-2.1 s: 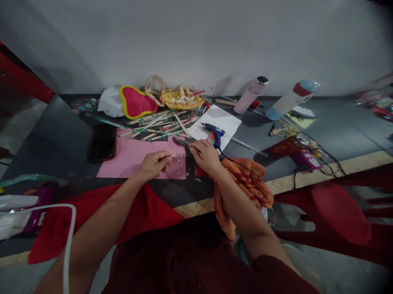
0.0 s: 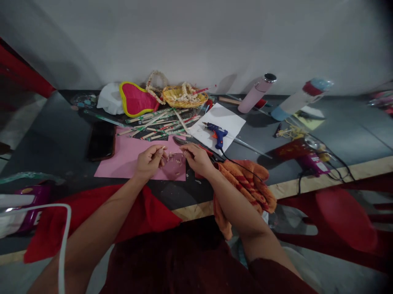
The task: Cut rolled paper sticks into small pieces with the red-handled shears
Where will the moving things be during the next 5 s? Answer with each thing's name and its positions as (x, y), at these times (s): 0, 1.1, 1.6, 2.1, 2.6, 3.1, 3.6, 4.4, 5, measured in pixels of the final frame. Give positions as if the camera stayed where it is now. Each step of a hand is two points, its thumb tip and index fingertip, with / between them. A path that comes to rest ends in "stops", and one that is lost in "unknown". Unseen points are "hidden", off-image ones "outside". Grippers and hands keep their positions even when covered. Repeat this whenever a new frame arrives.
rolled paper stick: (164, 149) (164, 149) (174, 155) (175, 155) (175, 155) (175, 156) (175, 155) (166, 149) (176, 156)
left hand: (164, 149)/(167, 148) (166, 153)/(167, 147) (173, 158)/(173, 155) (174, 159)/(175, 156) (172, 158)/(176, 156) (171, 158)/(176, 156) (171, 157)/(175, 154) (166, 151)/(167, 148) (173, 159)/(176, 155)
right hand: (186, 153)/(178, 150) (185, 155)/(180, 156) (178, 157)/(180, 154) (177, 158)/(178, 154) (176, 158)/(176, 159) (177, 159)/(175, 159) (179, 156)/(177, 158) (179, 171)/(177, 174) (178, 159)/(179, 152)

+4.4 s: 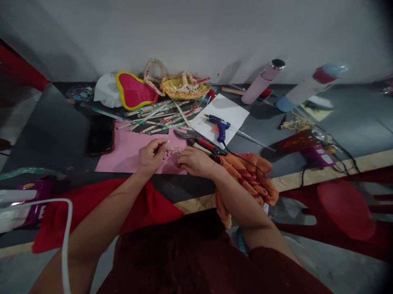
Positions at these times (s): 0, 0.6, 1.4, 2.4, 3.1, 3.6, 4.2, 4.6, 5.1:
rolled paper stick: (166, 143) (177, 150) (177, 150) (177, 151) (177, 149) (177, 150) (177, 150) (177, 150) (171, 145)
left hand: (167, 145)/(168, 142) (174, 152)/(176, 149) (175, 153)/(176, 150) (176, 155)/(178, 152) (175, 154)/(177, 151) (175, 153)/(177, 150) (174, 153)/(178, 151) (174, 154)/(178, 151) (171, 148)/(173, 145)
right hand: (180, 165)/(178, 168) (179, 153)/(180, 146) (180, 153)/(180, 144) (180, 153)/(179, 155) (179, 149)/(180, 154) (178, 152)/(178, 153) (178, 152)/(178, 153) (177, 152)/(178, 153) (185, 148)/(182, 148)

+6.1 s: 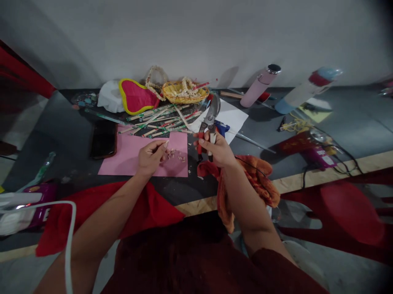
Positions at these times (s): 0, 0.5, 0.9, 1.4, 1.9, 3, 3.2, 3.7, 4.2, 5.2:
red-handled shears: (208, 129) (186, 140) (182, 144) (183, 145) (181, 148) (180, 148) (181, 148) (182, 149) (181, 149) (185, 148)
left hand: (167, 144)/(168, 142) (162, 140)/(163, 139) (165, 142)/(166, 143) (166, 144)/(167, 148) (166, 146)/(166, 150) (166, 148)/(166, 153) (166, 148)/(167, 153) (166, 149)/(166, 154) (165, 147)/(164, 153) unknown
right hand: (200, 140)/(206, 140) (195, 151)/(188, 145) (191, 154)/(185, 145) (189, 154)/(186, 143) (187, 153)/(183, 142) stops

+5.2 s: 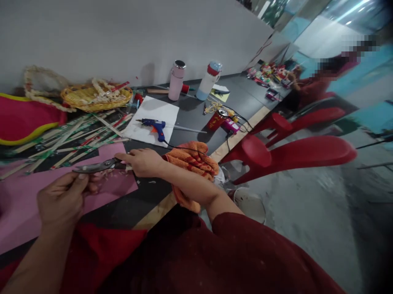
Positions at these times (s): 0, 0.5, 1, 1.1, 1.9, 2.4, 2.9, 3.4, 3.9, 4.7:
red-handled shears: (112, 164) (113, 164) (113, 166) (111, 165) (133, 149) (112, 150) stops
rolled paper stick: (81, 174) (82, 174) (80, 175) (80, 173) (96, 172) (113, 173) (111, 174) (91, 167) (100, 168) (100, 167)
right hand: (130, 165)/(116, 155) (136, 164)/(117, 151) (134, 164)/(119, 156) (133, 164)/(118, 154) (135, 156)/(137, 137) (114, 171)/(123, 178) (111, 175)/(120, 184) (126, 159)/(125, 160) (132, 152)/(127, 152) (128, 161)/(126, 159)

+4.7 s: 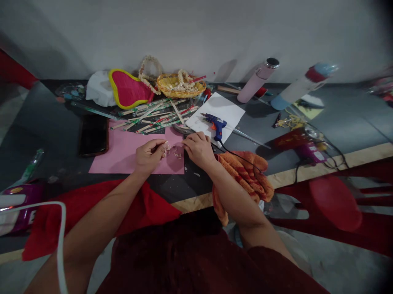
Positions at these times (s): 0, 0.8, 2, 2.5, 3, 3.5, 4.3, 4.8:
red-handled shears: (190, 132) (190, 132) (190, 132) (190, 132) (190, 132) (190, 132) (192, 134) (199, 126)
rolled paper stick: (166, 143) (165, 143) (174, 149) (175, 150) (175, 149) (174, 149) (162, 141) (160, 139)
left hand: (166, 145)/(167, 142) (167, 144)/(168, 143) (173, 154)/(175, 155) (174, 155)/(176, 151) (173, 153)/(175, 150) (173, 153)/(176, 150) (164, 141)/(164, 145) (160, 138)/(162, 140)
right hand: (184, 146)/(182, 144) (188, 143)/(186, 143) (177, 151)/(174, 145) (178, 149)/(178, 152) (177, 148)/(179, 152) (177, 149)/(177, 152) (191, 144)/(195, 142) (195, 139)/(197, 137)

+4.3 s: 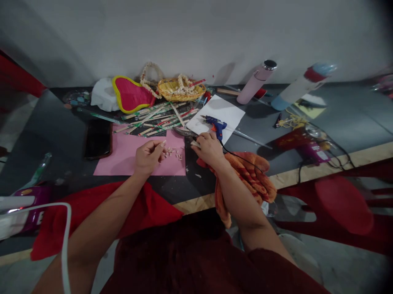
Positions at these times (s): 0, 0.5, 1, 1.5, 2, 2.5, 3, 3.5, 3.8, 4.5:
red-handled shears: (193, 136) (198, 128) (183, 136) (177, 141) (177, 144) stops
rolled paper stick: (163, 143) (162, 141) (155, 136) (157, 140) (158, 141) (157, 143) stops
left hand: (165, 144)/(166, 147) (162, 141)/(163, 142) (157, 137)/(158, 139) (162, 141)/(162, 146) (163, 142)/(163, 148) (163, 143)/(164, 149) (164, 145)/(163, 151) stops
right hand: (192, 146)/(196, 144) (195, 140)/(197, 138) (192, 150)/(185, 144) (187, 153)/(182, 144) (184, 154)/(182, 138) (186, 153)/(180, 140) (189, 155)/(179, 138) (188, 154)/(179, 139) (187, 155)/(177, 141) (189, 154)/(179, 137)

